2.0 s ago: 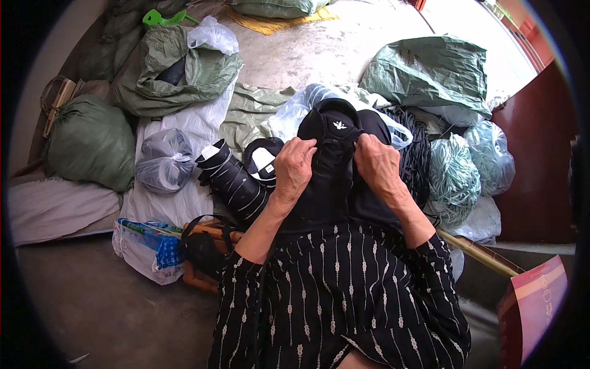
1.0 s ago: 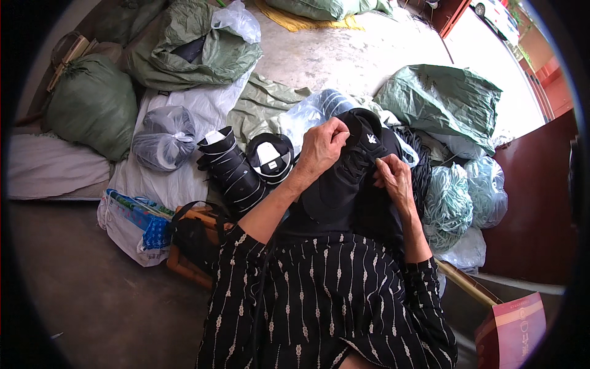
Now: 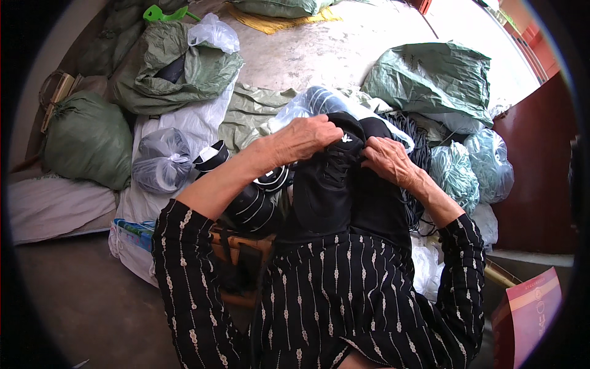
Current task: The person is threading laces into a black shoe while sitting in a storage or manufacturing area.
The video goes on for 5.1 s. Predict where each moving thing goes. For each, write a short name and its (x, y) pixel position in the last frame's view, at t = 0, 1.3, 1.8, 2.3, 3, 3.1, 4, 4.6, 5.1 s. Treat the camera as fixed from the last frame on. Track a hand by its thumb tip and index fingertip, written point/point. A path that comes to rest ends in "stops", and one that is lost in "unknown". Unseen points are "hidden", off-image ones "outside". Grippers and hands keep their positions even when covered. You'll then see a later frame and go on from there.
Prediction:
black shoelace: (343, 157) (383, 144) (418, 143) (341, 158) (362, 150) (371, 144) (430, 131) (347, 148) (345, 150)
left hand: (320, 143)/(323, 142) (348, 159)/(348, 156) (359, 162)/(369, 151) (312, 145)/(321, 130) (323, 150)/(326, 134) (323, 148)/(328, 134) (381, 129)/(391, 98) (208, 60)/(212, 51) (168, 84)/(171, 79)
right hand: (365, 165)/(368, 156) (435, 118)/(429, 116) (514, 118)/(511, 114) (386, 144)/(381, 138) (453, 113)/(452, 110) (485, 128)/(483, 127) unknown

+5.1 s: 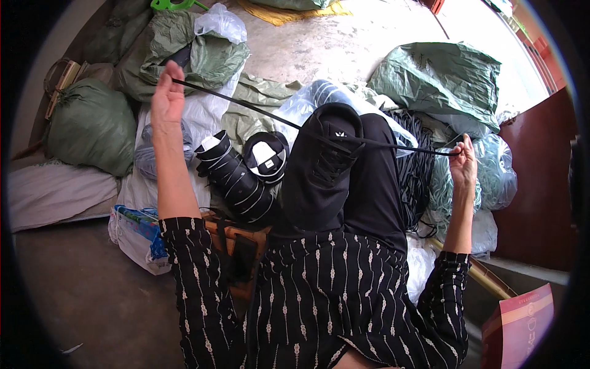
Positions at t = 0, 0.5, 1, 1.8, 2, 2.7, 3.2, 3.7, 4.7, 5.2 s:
black shoelace: (346, 146) (336, 143) (335, 148) (331, 131) (331, 134) (332, 131) (353, 144) (349, 157) (357, 151) (357, 152)
left hand: (170, 74)/(173, 68) (165, 76)/(155, 69) (280, 102)/(284, 98) (324, 129)/(322, 124) (322, 132)/(319, 130) (325, 129)/(330, 119) (320, 136)/(325, 127) (305, 140)/(316, 147) (353, 149)/(355, 145) (352, 148)/(352, 147)
right hand: (467, 140)/(465, 133) (411, 140)/(413, 128) (372, 134)/(368, 125) (342, 131)/(338, 128) (338, 131)/(335, 128) (337, 132)/(333, 128) (434, 143)/(431, 137) (412, 196)/(408, 197) (361, 153)/(362, 155) (365, 157)/(364, 158)

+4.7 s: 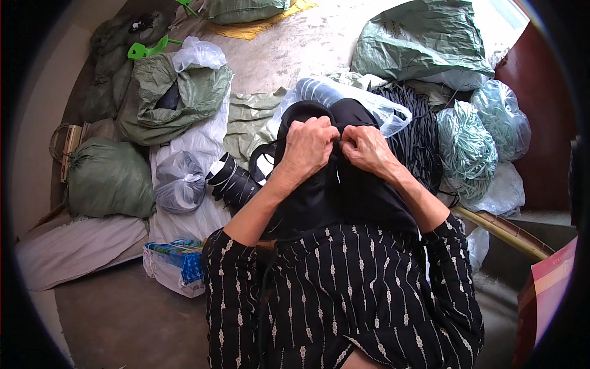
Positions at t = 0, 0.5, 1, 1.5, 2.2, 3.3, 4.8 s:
black shoe upper with white logo: (309, 169) (308, 169) (302, 160) (259, 131) (268, 169) (270, 167) (263, 167)
black shoelace: (337, 141) (338, 142) (300, 127) (268, 125) hidden hidden hidden
black shoe upper with white logo: hidden hidden hidden hidden (345, 121) (347, 123) (314, 155)
left hand: (331, 141)/(333, 136) (330, 140)/(329, 139) (250, 98)/(249, 98) (235, 77)/(252, 79) (277, 191)/(278, 190) (281, 193)/(278, 190) (269, 177)/(291, 162)
right hand: (342, 142)/(346, 144) (347, 145)/(348, 146) (344, 139)/(334, 122) (308, 124)/(296, 115) (381, 150)/(380, 148) (352, 130)/(353, 133) (339, 108)/(334, 107)

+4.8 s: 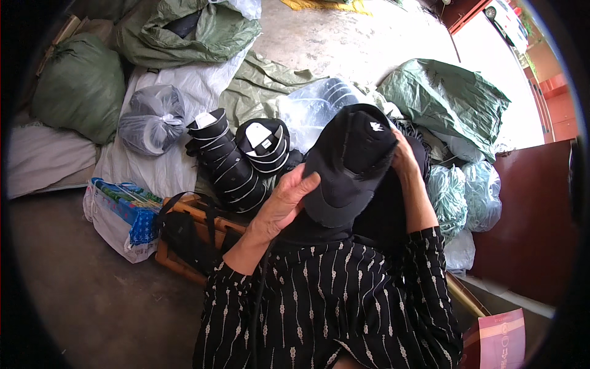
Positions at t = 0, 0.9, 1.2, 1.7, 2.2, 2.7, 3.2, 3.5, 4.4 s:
black shoe upper with white logo: (348, 164) (349, 165) (339, 164) (343, 165) (349, 170) (349, 170) (349, 170) (349, 170) (361, 171)
black shoelace: hidden hidden hidden (386, 225) (369, 242) (314, 176) (304, 217) (401, 128) (309, 142)
left hand: (316, 172)/(330, 162) (342, 179)/(329, 129) (344, 183)/(323, 130) (345, 182)/(332, 133) (352, 246)/(362, 223) (145, 140)/(151, 128) (132, 152)/(135, 144) (320, 127)/(314, 116) (342, 168)/(329, 135)
right hand: (379, 128)/(372, 124) (423, 161)/(413, 152) (369, 224)/(373, 220) (387, 222)/(387, 223) (396, 255)/(388, 242) (459, 223)/(458, 216) (464, 246)/(464, 242) (419, 144)/(418, 131) (396, 148)/(396, 125)

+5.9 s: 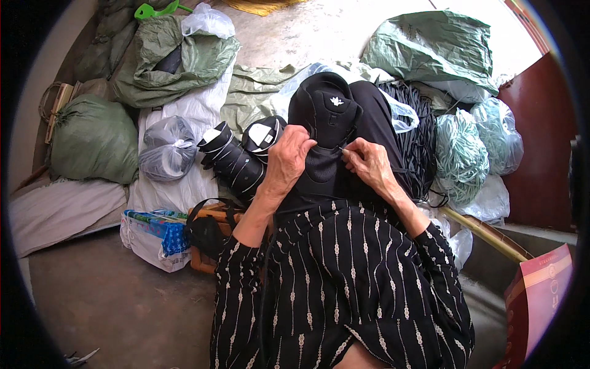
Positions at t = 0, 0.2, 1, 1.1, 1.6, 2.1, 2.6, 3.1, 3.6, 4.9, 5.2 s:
black shoelace: (339, 149) (338, 150) (328, 147) (328, 147) (329, 148) (336, 147) (325, 149) (327, 148) (330, 149) (340, 144) (344, 136)
left hand: (311, 140)/(304, 137) (311, 139)/(304, 132) (300, 146)/(298, 142) (300, 146)/(298, 143) (300, 145)/(296, 146) (314, 158)/(311, 155) (295, 143)/(297, 144) (301, 144)/(299, 147) (310, 145)/(308, 145) (324, 141)/(325, 139) (323, 143)/(326, 140)
right hand: (346, 152)/(348, 154) (344, 154)/(346, 154) (338, 150)/(341, 149) (338, 148)/(340, 147) (337, 149)/(339, 147) (340, 149)/(341, 148) (339, 150)/(341, 149) (338, 151)/(340, 151) (338, 151)/(341, 150) (343, 148)/(355, 142) (352, 134)/(357, 135)

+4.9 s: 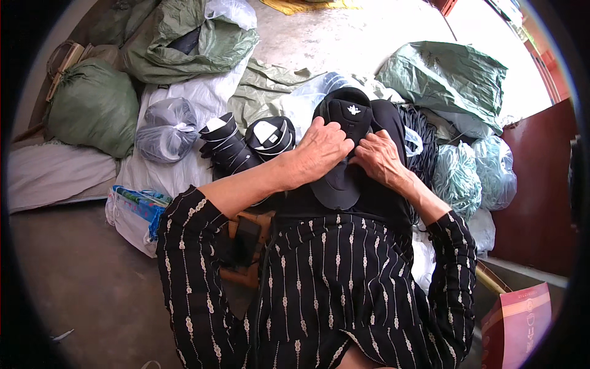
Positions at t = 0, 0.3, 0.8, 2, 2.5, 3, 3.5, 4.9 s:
black shoelace: (350, 157) (354, 149) (370, 136) (358, 158) (333, 158) (333, 161) (335, 149) (351, 166)
left hand: (337, 151)/(338, 150) (334, 153)/(338, 151) (336, 154)/(342, 149) (330, 150)/(326, 149) (332, 143)/(327, 137) (329, 145)/(326, 141) (349, 137)/(342, 133) (333, 198)/(338, 183)
right hand: (352, 162)/(364, 158) (362, 149)/(366, 151) (387, 117)/(379, 125) (381, 161)/(370, 156) (339, 163)/(332, 162) (339, 164)/(333, 162) (341, 141)/(329, 140) (375, 117)/(367, 125)

